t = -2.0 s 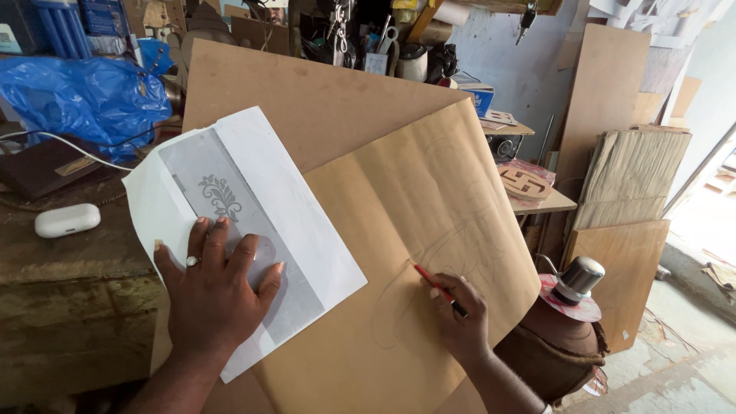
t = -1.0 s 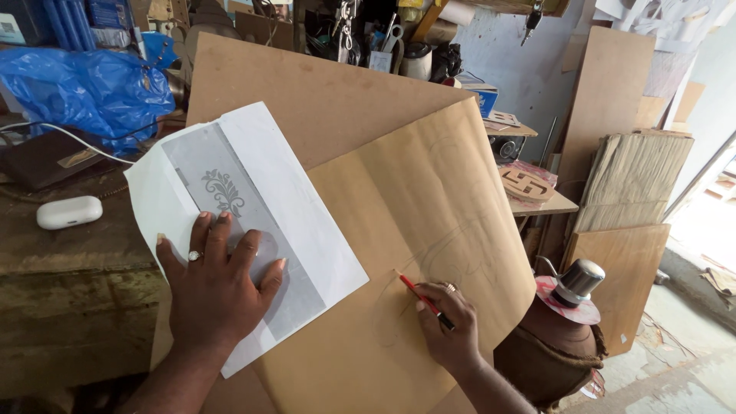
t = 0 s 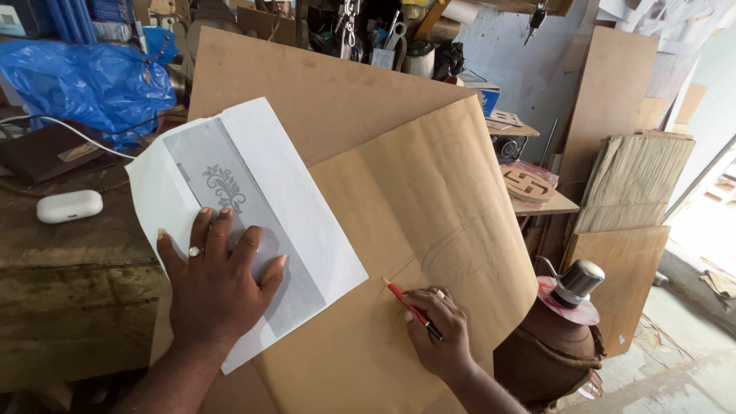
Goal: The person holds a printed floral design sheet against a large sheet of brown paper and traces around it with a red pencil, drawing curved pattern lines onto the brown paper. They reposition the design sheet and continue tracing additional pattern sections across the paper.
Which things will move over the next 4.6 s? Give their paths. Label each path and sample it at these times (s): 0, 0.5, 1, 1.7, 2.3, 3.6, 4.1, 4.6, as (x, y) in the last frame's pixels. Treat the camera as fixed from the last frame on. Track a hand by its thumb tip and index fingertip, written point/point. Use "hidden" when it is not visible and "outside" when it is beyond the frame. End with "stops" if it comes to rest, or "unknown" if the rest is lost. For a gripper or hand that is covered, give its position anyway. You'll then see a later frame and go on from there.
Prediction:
red pencil: (412, 308) (421, 303) (408, 311) (406, 314) (385, 334) (378, 345) (389, 330) (393, 327)
right hand: (413, 309)/(411, 296) (419, 303)/(418, 291) (407, 314)/(405, 301) (405, 317)/(402, 305) (384, 337)/(381, 323) (378, 347)/(374, 335) (386, 338)/(382, 325) (389, 330)/(386, 318)

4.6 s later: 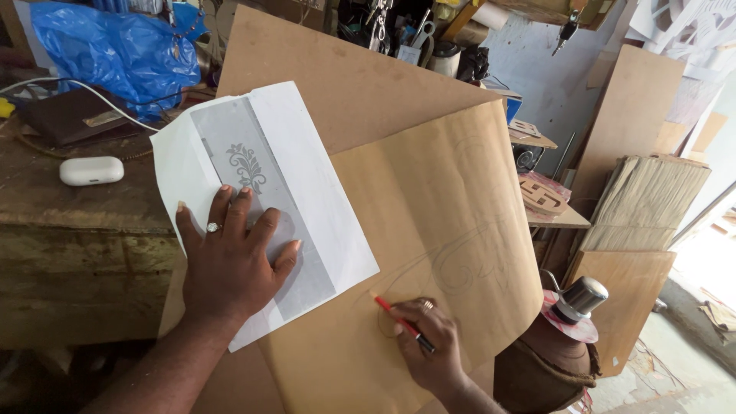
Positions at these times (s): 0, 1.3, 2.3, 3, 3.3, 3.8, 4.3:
red pencil: (403, 322) (397, 328) (408, 313) (391, 337) (392, 344) (400, 353) (410, 332)
right hand: (399, 325)/(397, 313) (394, 333)/(391, 322) (404, 315)/(401, 305) (391, 342)/(385, 334) (392, 350)/(387, 347) (403, 358)/(393, 362) (403, 340)/(397, 334)

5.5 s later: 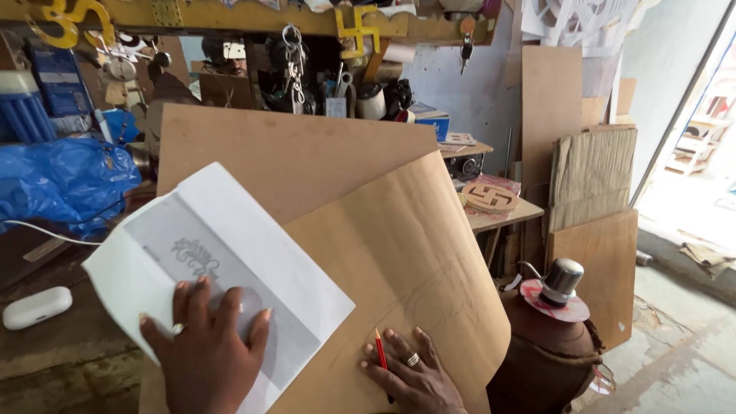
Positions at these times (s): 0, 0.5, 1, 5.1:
red pencil: (382, 359) (386, 298) (390, 230) hidden
white sheet with printed floral design: (219, 287) (218, 264) (218, 240) (223, 153)
large brown paper sheet: (374, 301) (368, 273) (395, 226) (359, 217)
left hand: (263, 314)/(232, 294) (261, 300)/(231, 276) (257, 281)/(232, 252) (256, 187)/(228, 155)
right hand: (377, 396)/(367, 361) (357, 352)/(373, 292) (341, 255)/(384, 217) unknown

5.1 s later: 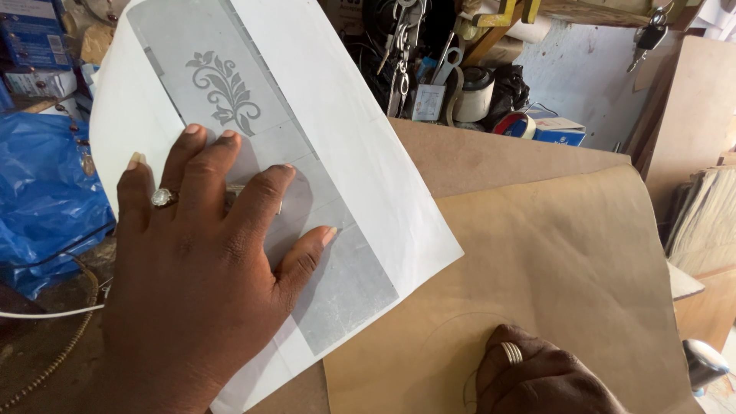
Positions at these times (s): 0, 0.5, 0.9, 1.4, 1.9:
red pencil: hidden hidden hidden (497, 397) (509, 377)

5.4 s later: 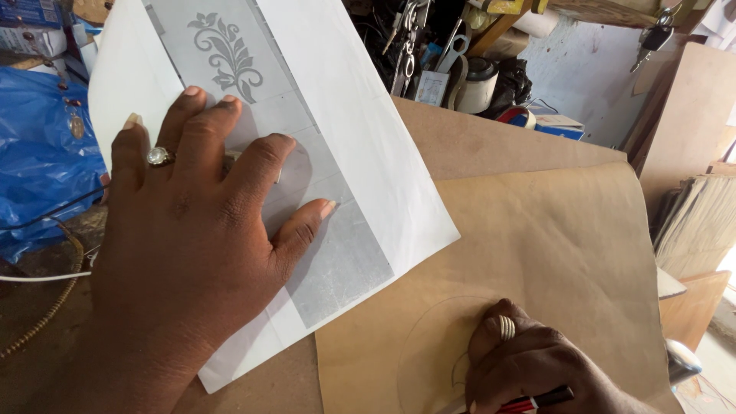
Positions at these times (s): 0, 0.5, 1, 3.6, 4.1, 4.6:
red pencil: hidden hidden (488, 385) (564, 396) hidden hidden
white sheet with printed floral design: (267, 144) (270, 145) (272, 148) (280, 150) (288, 167) (320, 242)
large brown paper sheet: (495, 314) (495, 314) (495, 314) (495, 314) (495, 314) (504, 350)
left hand: (321, 217)/(272, 146) (323, 216)/(274, 146) (325, 219)/(276, 148) (328, 220)/(282, 147) (333, 232)/(294, 165) (356, 308)/(329, 238)

